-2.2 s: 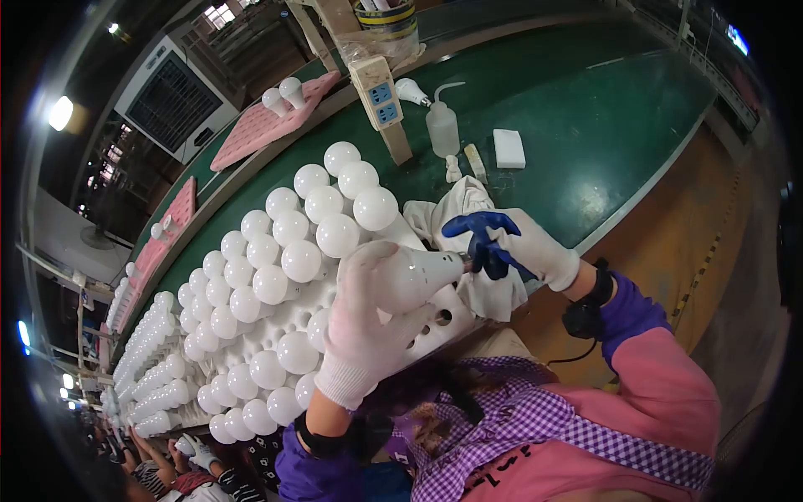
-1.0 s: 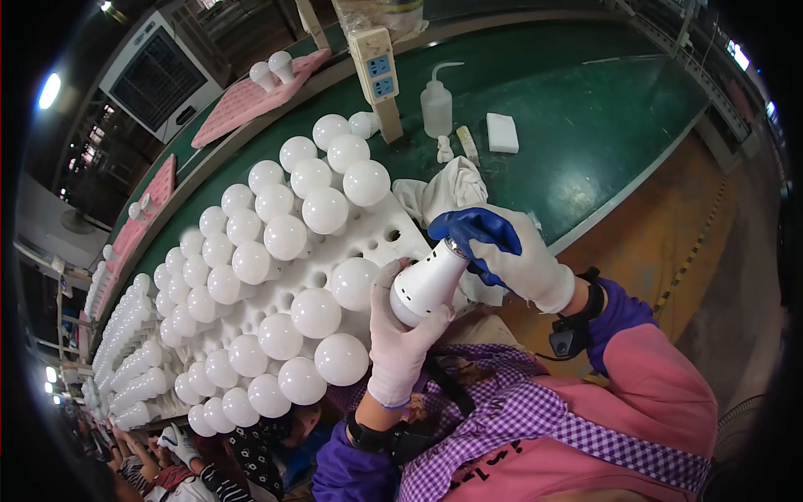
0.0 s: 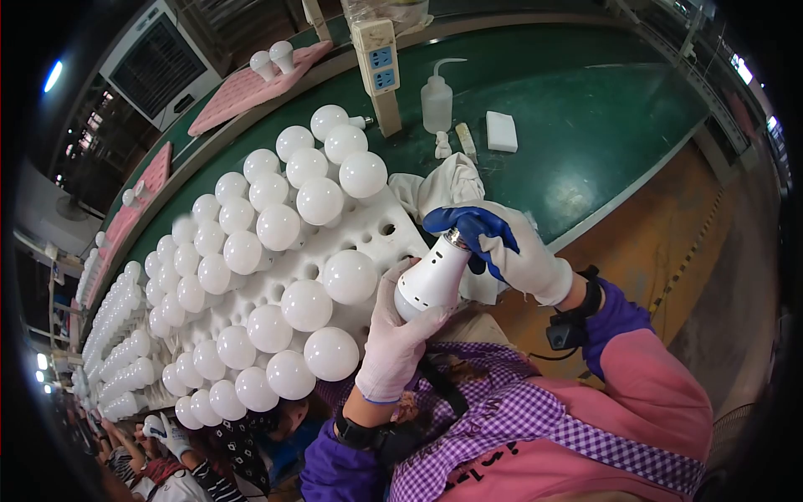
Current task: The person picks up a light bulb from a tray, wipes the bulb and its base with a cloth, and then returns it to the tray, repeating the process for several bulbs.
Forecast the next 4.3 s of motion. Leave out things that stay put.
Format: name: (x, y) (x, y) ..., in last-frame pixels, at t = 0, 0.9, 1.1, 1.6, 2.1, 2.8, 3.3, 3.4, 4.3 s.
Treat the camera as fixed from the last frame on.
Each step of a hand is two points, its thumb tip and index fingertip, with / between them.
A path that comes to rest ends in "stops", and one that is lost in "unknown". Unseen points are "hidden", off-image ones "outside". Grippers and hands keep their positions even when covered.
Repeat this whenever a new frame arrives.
white light bulb: (430, 279) (427, 289) (428, 286) (435, 279) (438, 292) (438, 288) (428, 276) (433, 271) (446, 325)
left hand: (445, 305)/(416, 260) (407, 318)/(438, 281) (446, 317)/(410, 270) (452, 311)/(403, 264) (446, 333)/(421, 269) (442, 316)/(417, 263) (441, 310)/(415, 261) (450, 307)/(414, 256) (409, 292)/(425, 296)
right hand: (473, 234)/(447, 209) (456, 275)/(424, 237) (460, 271)/(436, 246) (463, 265)/(448, 234) (476, 293)/(453, 244) (473, 267)/(451, 247) (475, 262)/(444, 202) (437, 308)/(426, 229) (469, 355)/(432, 307)

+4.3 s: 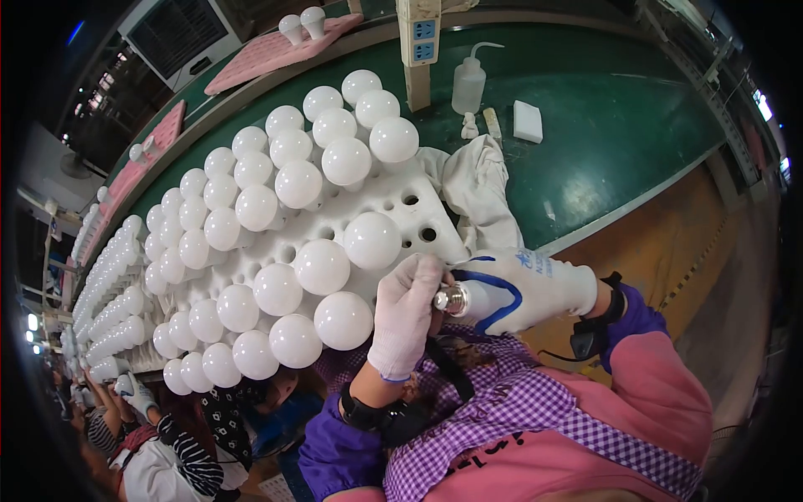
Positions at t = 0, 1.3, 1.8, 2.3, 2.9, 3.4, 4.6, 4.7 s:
white light bulb: (469, 299) (478, 275) (479, 264) (478, 252) (482, 245) (482, 243) (392, 28) (392, 28)
white light bulb: (373, 240) (373, 240) (373, 240) (373, 240) (373, 240) (373, 240) (425, 258) (430, 258)
left hand: (437, 260)/(450, 267) (473, 287)/(474, 246) (447, 265)/(447, 241) (439, 270)/(457, 236) (484, 298)/(442, 228) (481, 281)/(447, 230) (456, 290)/(390, 233) (455, 294)/(393, 232)
right hand: (488, 333)/(454, 281) (498, 315)/(456, 269) (495, 305)/(458, 239) (493, 282)/(481, 192) (510, 251)/(496, 203) (505, 227)/(496, 212) (481, 239)/(444, 214) (476, 246)/(451, 216)

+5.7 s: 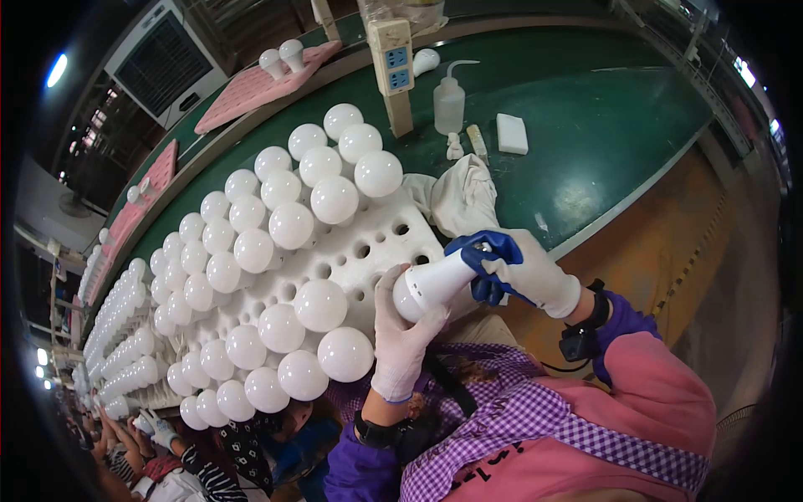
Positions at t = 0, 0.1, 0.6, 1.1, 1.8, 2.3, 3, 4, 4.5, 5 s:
white light bulb: (434, 284) (427, 287) (420, 286) (422, 286) (409, 290) (408, 290) (408, 287) (412, 276) (408, 264) (404, 256)
small tied cloth wad: (454, 147) (454, 147) (454, 147) (452, 133) (423, 249) (427, 261) (419, 248) (462, 206) (439, 194) (435, 196)
left hand: (448, 309)/(408, 266) (442, 310)/(404, 273) (436, 298)/(389, 267) (439, 298)/(389, 268) (436, 294)/(384, 264) (434, 295)/(384, 264) (435, 292)/(386, 263) (429, 290)/(379, 264) (363, 266)/(416, 251) (364, 264)/(410, 245)
right hand: (470, 254)/(454, 252) (484, 229)/(463, 225) (458, 128)/(468, 126) (459, 146)/(456, 135) (449, 259)/(424, 238) (443, 285)/(426, 277) (434, 271)/(414, 263) (479, 238)/(443, 221) (442, 204)/(430, 198) (436, 212)/(431, 189)

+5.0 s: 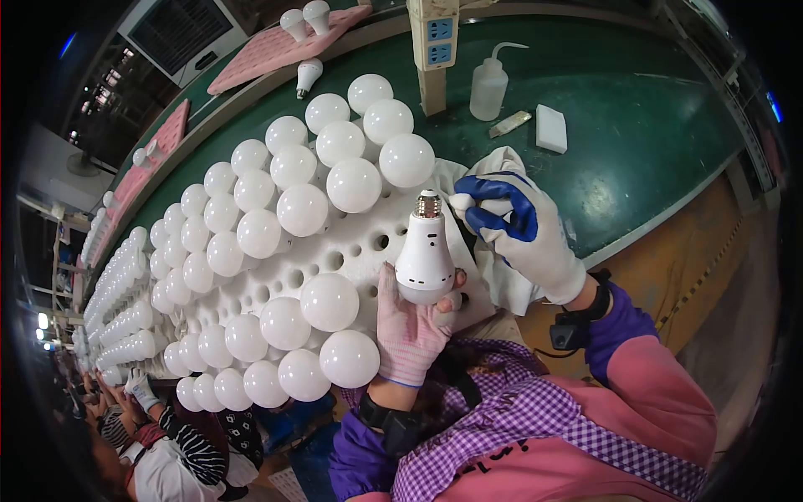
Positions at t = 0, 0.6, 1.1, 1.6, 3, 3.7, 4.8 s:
white light bulb: (425, 255) (418, 246) (421, 244) (425, 266) (508, 235) (513, 228) (502, 231)
white cloth: (496, 245) (496, 245) (496, 245) (496, 245) (543, 263) (555, 264) (546, 262)
small tied cloth wad: (474, 203) (455, 246) (446, 244) hidden (367, 238) stops
left hand: (382, 262)/(436, 248) (378, 268)/(419, 246) (395, 262)/(418, 248) (361, 284)/(437, 254) (519, 275)/(475, 226) (491, 254)/(490, 230) (491, 259)/(482, 238)
right hand: (472, 220)/(469, 192) (459, 267)/(450, 225) (452, 282)/(432, 248) (435, 249)/(421, 211) (530, 238)/(516, 194) (527, 250)/(516, 186) (523, 244)/(522, 196)

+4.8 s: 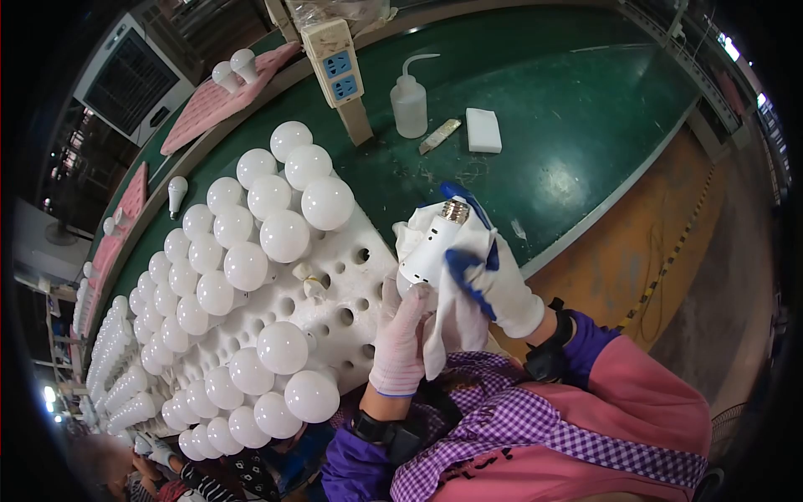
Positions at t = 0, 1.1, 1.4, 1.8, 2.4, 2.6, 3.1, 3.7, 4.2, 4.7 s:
white light bulb: (430, 254) (411, 364) (399, 366) (363, 322) (357, 307) (359, 308) (358, 310) (367, 314) (365, 309) (397, 289)
white cloth: (454, 289) (390, 264) (390, 264) (390, 264) (390, 264) (390, 264) (390, 264) (390, 264) (424, 263) (409, 303)
small tied cloth wad: (310, 282) (310, 282) (304, 274) (361, 257) (370, 293) (380, 264) (380, 278) (352, 256) (343, 254) (343, 254)
left hand: (419, 286)/(416, 263) (385, 399)/(386, 331) (375, 406)/(384, 341) (344, 360)/(365, 320) (354, 332)/(352, 313) (353, 333)/(355, 315) (351, 331)/(353, 315) (328, 350)/(368, 311) (334, 342)/(362, 309) (399, 306)/(376, 282)
right hand: (448, 266)/(445, 214) (367, 287)/(341, 248) (310, 294)/(305, 272) (375, 273)/(362, 250) (397, 314)/(360, 291) (397, 295)/(361, 280) (398, 305)/(363, 291) (379, 270)/(352, 244) (420, 252)/(413, 197) (441, 318)/(419, 304)

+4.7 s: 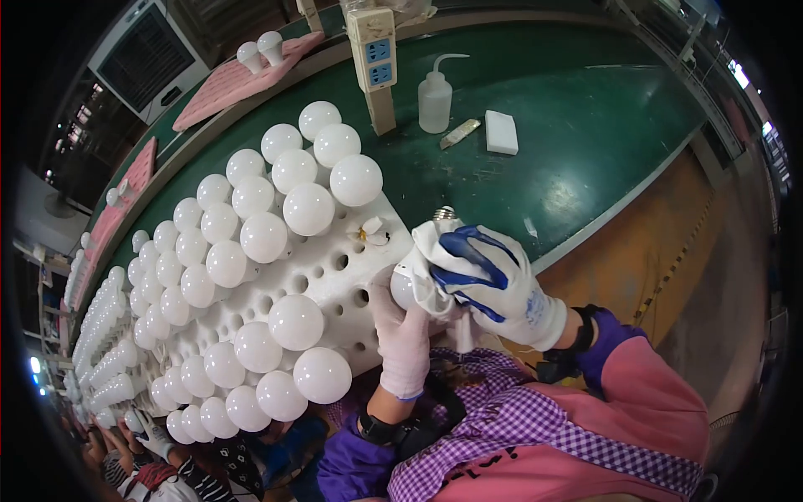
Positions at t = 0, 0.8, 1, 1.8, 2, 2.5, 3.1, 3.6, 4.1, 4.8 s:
white light bulb: (419, 270) (438, 277) (482, 212) (383, 351) (387, 322) (387, 319) (387, 314) (391, 311) (395, 307) (369, 338)
white cloth: (439, 276) (440, 225) stops
small tied cloth wad: (370, 232) (370, 232) (370, 232) (370, 232) (370, 232) (370, 232) (370, 232) (370, 232) (370, 232) (354, 238)
left hand: (422, 284)/(397, 263) (398, 293)/(427, 272) (443, 351)/(404, 291) (404, 381)/(343, 333) (412, 357)/(347, 307) (407, 346)/(361, 294) (413, 337)/(356, 292) (414, 343)/(368, 286) (413, 334)/(370, 284) (398, 359)/(339, 326)
right hand: (463, 298)/(445, 281) (471, 245)/(445, 223) (513, 183)/(501, 169) (430, 272)/(396, 293) (445, 250)/(406, 274) (420, 333)/(400, 281) (414, 305)/(399, 270) (422, 331)/(402, 268) (417, 310)/(403, 252) (379, 264)/(359, 242)

